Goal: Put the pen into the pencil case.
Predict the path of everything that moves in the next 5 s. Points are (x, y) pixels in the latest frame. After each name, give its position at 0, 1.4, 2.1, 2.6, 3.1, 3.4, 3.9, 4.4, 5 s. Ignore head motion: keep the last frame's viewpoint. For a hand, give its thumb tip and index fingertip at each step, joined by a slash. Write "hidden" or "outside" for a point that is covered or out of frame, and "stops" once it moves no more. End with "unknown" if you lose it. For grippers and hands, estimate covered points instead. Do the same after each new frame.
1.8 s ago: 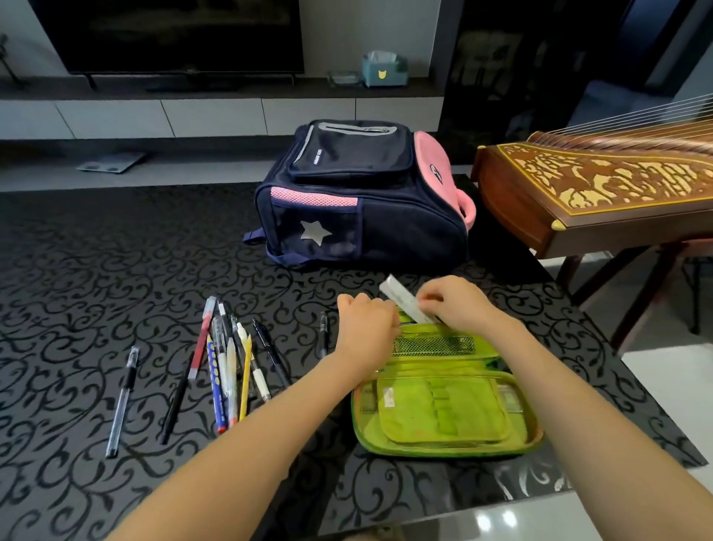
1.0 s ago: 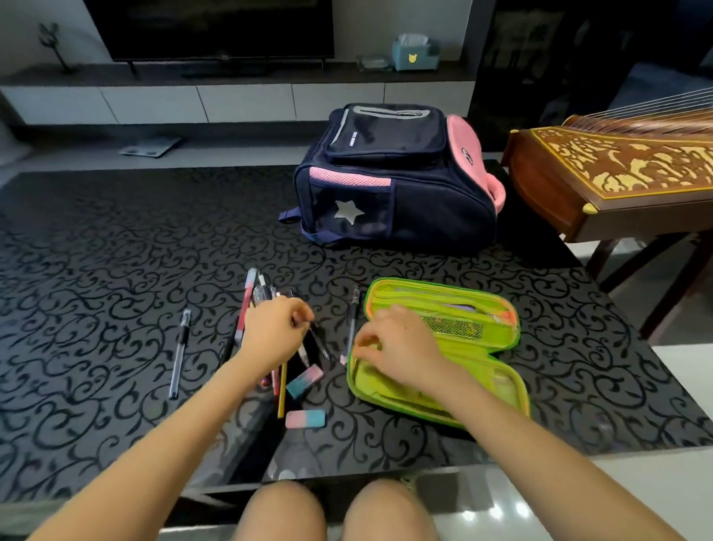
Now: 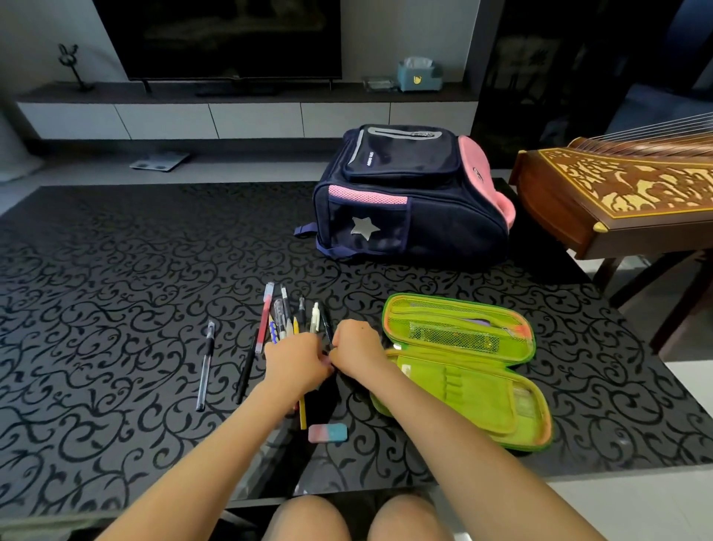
black pen: (328, 329) (422, 362) (428, 366) (407, 364) (428, 367) (442, 369) stops
clear pen with orange-red end: hidden hidden hidden (275, 369) (359, 314) (409, 369) (416, 376) (421, 382) (427, 388)
left hand: (324, 356)/(314, 363) (419, 360)/(418, 354) (379, 342)/(371, 335) (275, 336)/(265, 334) (353, 318)/(366, 303) (410, 368)/(413, 371) (415, 381)/(425, 381) (421, 386)/(428, 384) (381, 379)/(373, 379)
right hand: (333, 354)/(338, 346) (487, 369)/(479, 379) (468, 376)/(474, 389) (434, 340)/(422, 345) (364, 308)/(359, 310) (480, 378)/(471, 382) (484, 389)/(472, 391) (485, 391)/(471, 388) (470, 396)/(474, 393)

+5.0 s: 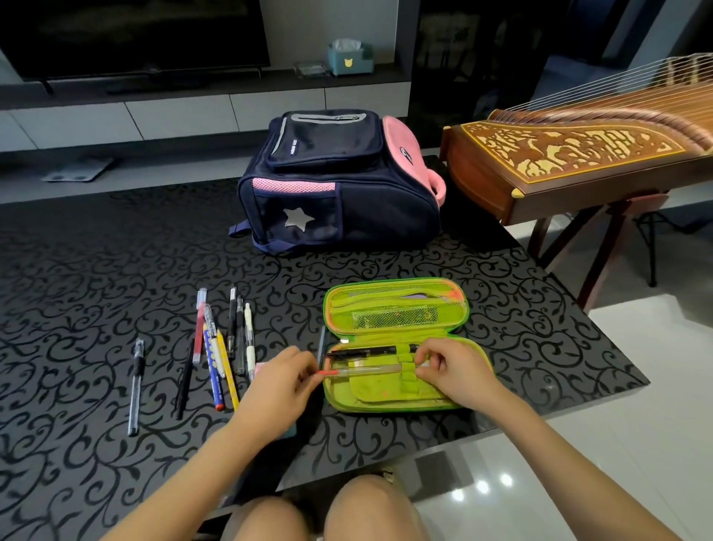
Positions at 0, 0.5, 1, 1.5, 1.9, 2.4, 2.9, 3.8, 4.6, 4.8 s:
yellow pencil: (227, 373) (227, 373) (227, 373) (227, 373) (229, 405) (234, 329) (340, 359) (402, 360) (375, 373) (375, 373)
blue dotted pencil: (213, 368) (213, 368) (213, 368) (213, 368) (213, 368) (213, 368) (213, 368) (213, 368) (204, 359) (215, 354)
left hand: (325, 368)/(318, 369) (338, 365)/(333, 364) (334, 343)/(336, 344) (336, 344)/(343, 341) (238, 339)/(228, 353) (234, 345)/(226, 357) (302, 386)/(310, 376) (370, 354)/(381, 356) (205, 384)/(199, 392) (204, 383)/(202, 380)
right hand: (414, 369)/(416, 366) (414, 373)/(416, 364) (419, 365)/(423, 365) (420, 368)/(421, 367) (402, 361)/(398, 357) (407, 355)/(403, 357) (438, 355)/(430, 352) (442, 356)/(435, 347) (374, 353)/(371, 342) (410, 360)/(410, 368)

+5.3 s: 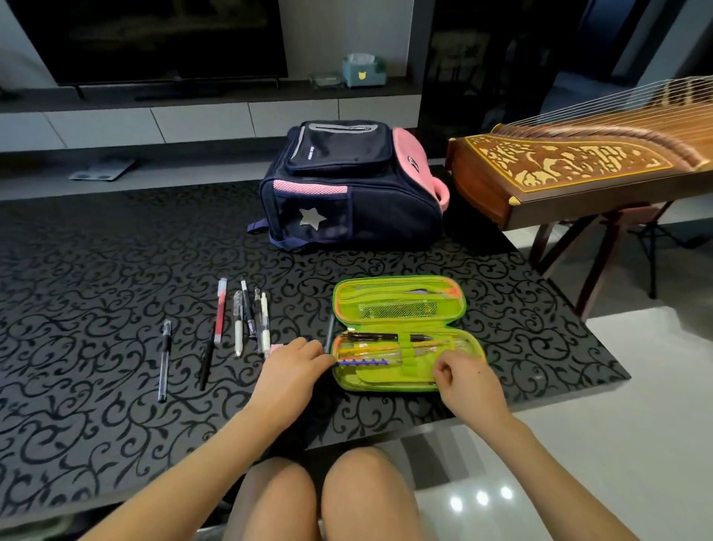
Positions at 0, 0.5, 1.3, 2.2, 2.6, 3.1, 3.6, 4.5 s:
blue dotted pencil: (362, 361) (376, 359) (383, 369) stops
slim black pen: (206, 361) (206, 361) (206, 361) (202, 354) (201, 351) (351, 349) (366, 361) (382, 362)
left hand: (310, 372)/(327, 369) (322, 375)/(345, 365) (357, 356)/(362, 343) (235, 348)/(228, 350) (191, 359)/(183, 376) (321, 345)/(334, 335) (327, 354)/(352, 346) (330, 354)/(352, 322)
right hand: (440, 366)/(440, 377) (439, 366)/(438, 374) (437, 359)/(433, 366) (342, 360)/(347, 346) (365, 360)/(367, 356) (441, 353)/(443, 352) (442, 354)/(442, 351) (433, 343)/(436, 336)

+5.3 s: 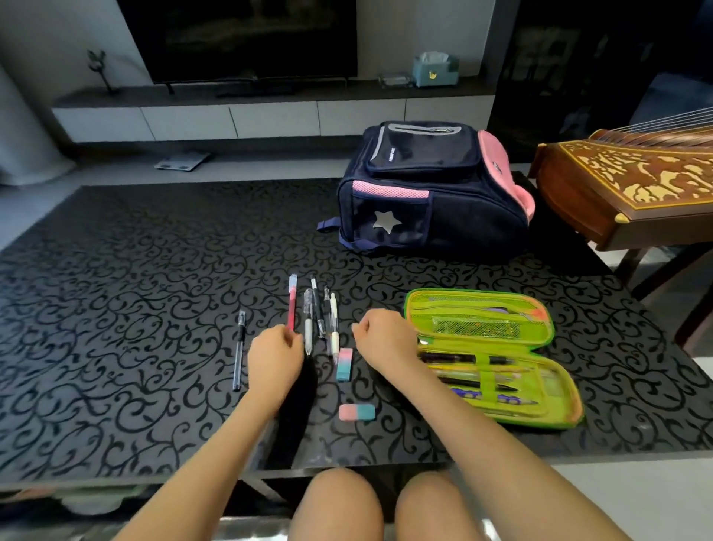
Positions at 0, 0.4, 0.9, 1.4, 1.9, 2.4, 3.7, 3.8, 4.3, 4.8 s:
white retractable pen: (334, 326) (332, 326) (399, 325) (452, 404) (451, 392) hidden hidden hidden (471, 386) (471, 386)
gray and white pen: (308, 321) (306, 314) (389, 321) (451, 409) (471, 405) stops
red gel pen: (292, 307) (292, 307) (292, 307) (292, 307) (292, 307) (292, 307) (293, 297) (294, 298) (362, 298) (418, 319)
black pen with clear cap: (317, 308) (317, 308) (317, 308) (317, 308) (317, 308) (317, 308) (332, 283) (347, 275) (455, 369) (487, 379)
dark retractable pen: (328, 318) (328, 318) (328, 318) (328, 318) (328, 318) (328, 318) (340, 298) (355, 289) (447, 373) hidden
clear pen with black grip: (238, 350) (238, 350) (238, 350) (238, 350) (238, 350) (238, 350) (285, 296) (287, 297) (363, 294) (424, 320)
left hand: (295, 333)/(295, 345) (299, 337)/(295, 337) (387, 361)/(393, 354) (429, 377)/(428, 352) (428, 368)/(432, 359) (333, 337)/(333, 339) (285, 306)/(284, 308) (284, 309)/(284, 309) (356, 317)/(352, 312) (410, 335)/(412, 328)
right hand: (356, 321)/(364, 335) (335, 323)/(339, 322) (388, 325)/(385, 336) (469, 405)/(464, 388) (461, 387)/(457, 371) (429, 360)/(441, 363) (345, 303)/(351, 302) (360, 294)/(368, 298) (506, 402)/(508, 387) (473, 363)/(479, 361)

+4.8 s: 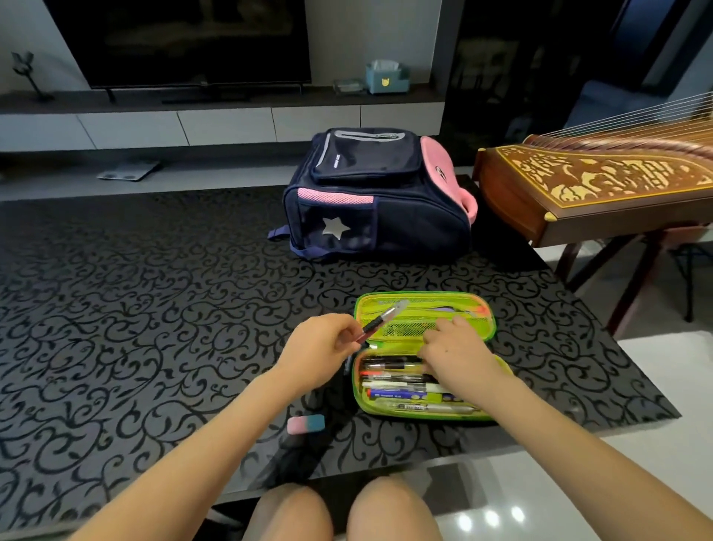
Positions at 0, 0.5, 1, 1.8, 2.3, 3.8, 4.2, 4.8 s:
red gel pen: (377, 323) (436, 383) (455, 466) (455, 466) (455, 466) (455, 466) (462, 472) outside
clear pen with black grip: (374, 325) (435, 380) (430, 374) (419, 361) (423, 371) (400, 348) stops
left hand: (358, 342)/(360, 334) (416, 373)/(425, 369) (420, 376)/(426, 362) (413, 359)/(414, 354) (416, 364)/(418, 362) (451, 478)/(447, 473) (447, 500)/(445, 501) (482, 530)/(483, 521)
right hand: (422, 365)/(428, 361) (504, 361)/(496, 359) (486, 361)/(479, 358) (416, 441)/(423, 441) (470, 419)/(471, 422) unknown

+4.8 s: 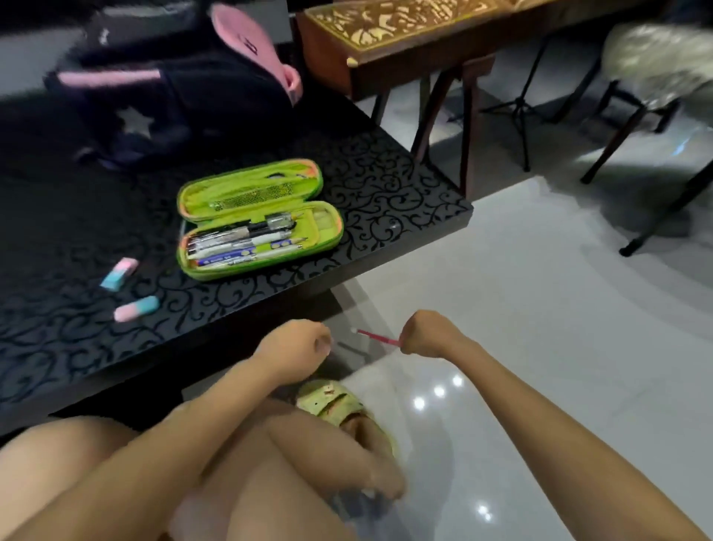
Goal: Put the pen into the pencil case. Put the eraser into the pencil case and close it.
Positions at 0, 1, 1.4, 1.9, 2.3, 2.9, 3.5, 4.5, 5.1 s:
green pencil case: (256, 219) (256, 219) (256, 219) (256, 219) (256, 219) (256, 219) (256, 219) (256, 219) (271, 232)
red gel pen: (381, 338) (228, 249) (256, 244) stops
gray-blue pen: (182, 231) (182, 231) (165, 215) (232, 229) (253, 228) hidden hidden hidden hidden
pink and blue eraser in sleeve: (119, 273) (119, 273) (119, 273) (119, 273) (119, 273) (107, 282) (196, 224) (320, 216) (320, 216)
pink and blue eraser: (136, 309) (136, 309) (136, 309) (136, 309) (136, 309) (136, 309) (310, 207) (322, 226) (322, 226)
left hand: (329, 338)/(334, 336) (139, 230)/(139, 242) (140, 239)/(133, 241) (200, 220)/(204, 229) (210, 214)/(220, 216) (108, 270)/(83, 287) (195, 211)/(189, 228) (277, 173)/(263, 194) (290, 174)/(285, 174)
right hand: (404, 347)/(407, 347) (214, 216)/(222, 216) (227, 197)/(233, 201) (256, 204)/(246, 183) (294, 231)/(273, 219) (167, 256)/(172, 250) (301, 190)/(323, 213) (328, 175)/(327, 185) (301, 167)/(308, 169)

